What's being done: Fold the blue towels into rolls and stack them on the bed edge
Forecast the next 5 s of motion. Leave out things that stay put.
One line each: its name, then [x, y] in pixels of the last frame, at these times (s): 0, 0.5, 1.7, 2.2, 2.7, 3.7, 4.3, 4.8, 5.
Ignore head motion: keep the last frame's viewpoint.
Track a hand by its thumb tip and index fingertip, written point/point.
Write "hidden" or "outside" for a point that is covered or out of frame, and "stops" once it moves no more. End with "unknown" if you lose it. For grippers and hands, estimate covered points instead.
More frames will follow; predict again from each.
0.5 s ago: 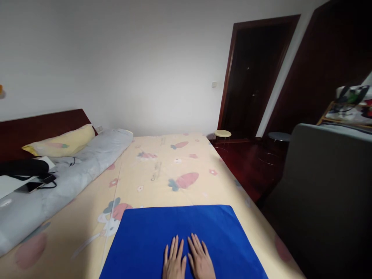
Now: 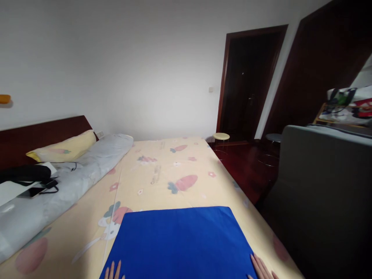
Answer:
blue towel: [181, 244] [181, 244] [181, 244] [181, 244] [175, 225] [161, 230] [170, 220] [170, 215] [169, 211]

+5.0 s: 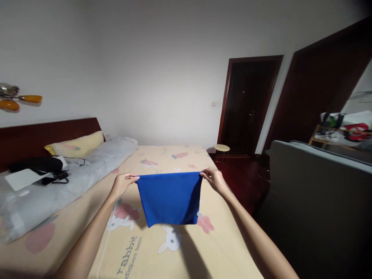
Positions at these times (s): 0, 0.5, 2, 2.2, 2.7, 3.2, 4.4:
blue towel: [170, 198] [171, 198] [179, 243] stops
left hand: [140, 178]/[138, 178] [149, 175]/[145, 176] outside/[148, 269] [166, 269]/[171, 247] [156, 268]/[157, 250] [166, 262]/[166, 245] [173, 219]/[176, 209]
right hand: [199, 174]/[201, 175] [191, 169]/[194, 173] [213, 278]/[208, 269] [190, 263]/[184, 247] [199, 271]/[204, 250] [190, 259]/[192, 242] [176, 219]/[175, 209]

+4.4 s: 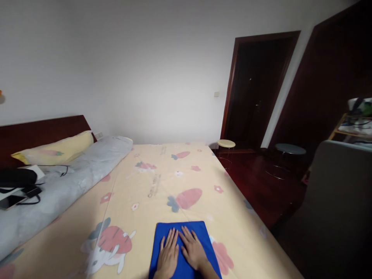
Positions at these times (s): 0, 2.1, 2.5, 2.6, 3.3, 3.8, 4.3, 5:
blue towel: [183, 262] [183, 262] [183, 262] [183, 262] [183, 262] [183, 262] [184, 270] [184, 262]

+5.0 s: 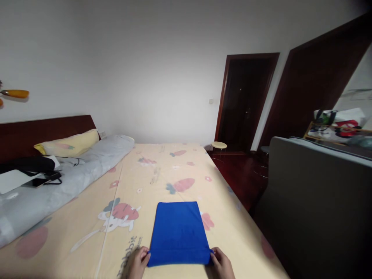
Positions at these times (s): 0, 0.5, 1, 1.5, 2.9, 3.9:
blue towel: [179, 233] [180, 237] [179, 236] [180, 238] [179, 241] [180, 242]
left hand: [152, 252]/[150, 255] [148, 261]/[153, 257] [156, 263]/[153, 259] [174, 269]/[179, 263] [149, 260]/[147, 267] [162, 269]/[164, 260]
right hand: [210, 251]/[210, 257] [214, 263]/[210, 257] [207, 263]/[209, 256] [188, 270]/[184, 267] [211, 259]/[208, 253] [203, 275]/[197, 263]

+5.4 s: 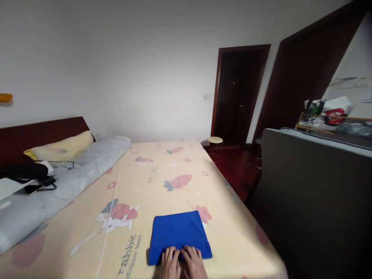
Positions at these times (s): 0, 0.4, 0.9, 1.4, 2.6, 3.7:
blue towel: [179, 237] [178, 237] [178, 240] [178, 242] [176, 250] [178, 244]
left hand: [173, 263]/[179, 251] [148, 270]/[155, 253] [147, 261]/[152, 253] [158, 253]/[164, 247] [145, 258]/[152, 251] [153, 257]/[158, 241]
right hand: [186, 265]/[179, 251] [213, 262]/[203, 247] [209, 254]/[204, 250] [199, 248]/[193, 240] [205, 248]/[201, 244] [205, 249]/[198, 236]

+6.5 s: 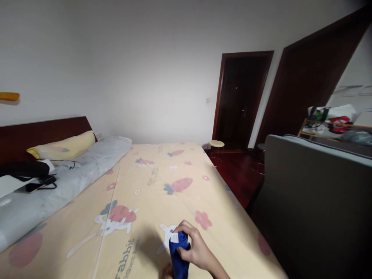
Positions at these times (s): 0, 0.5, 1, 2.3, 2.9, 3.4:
blue towel: [180, 257] [181, 257] [200, 236] [244, 229] stops

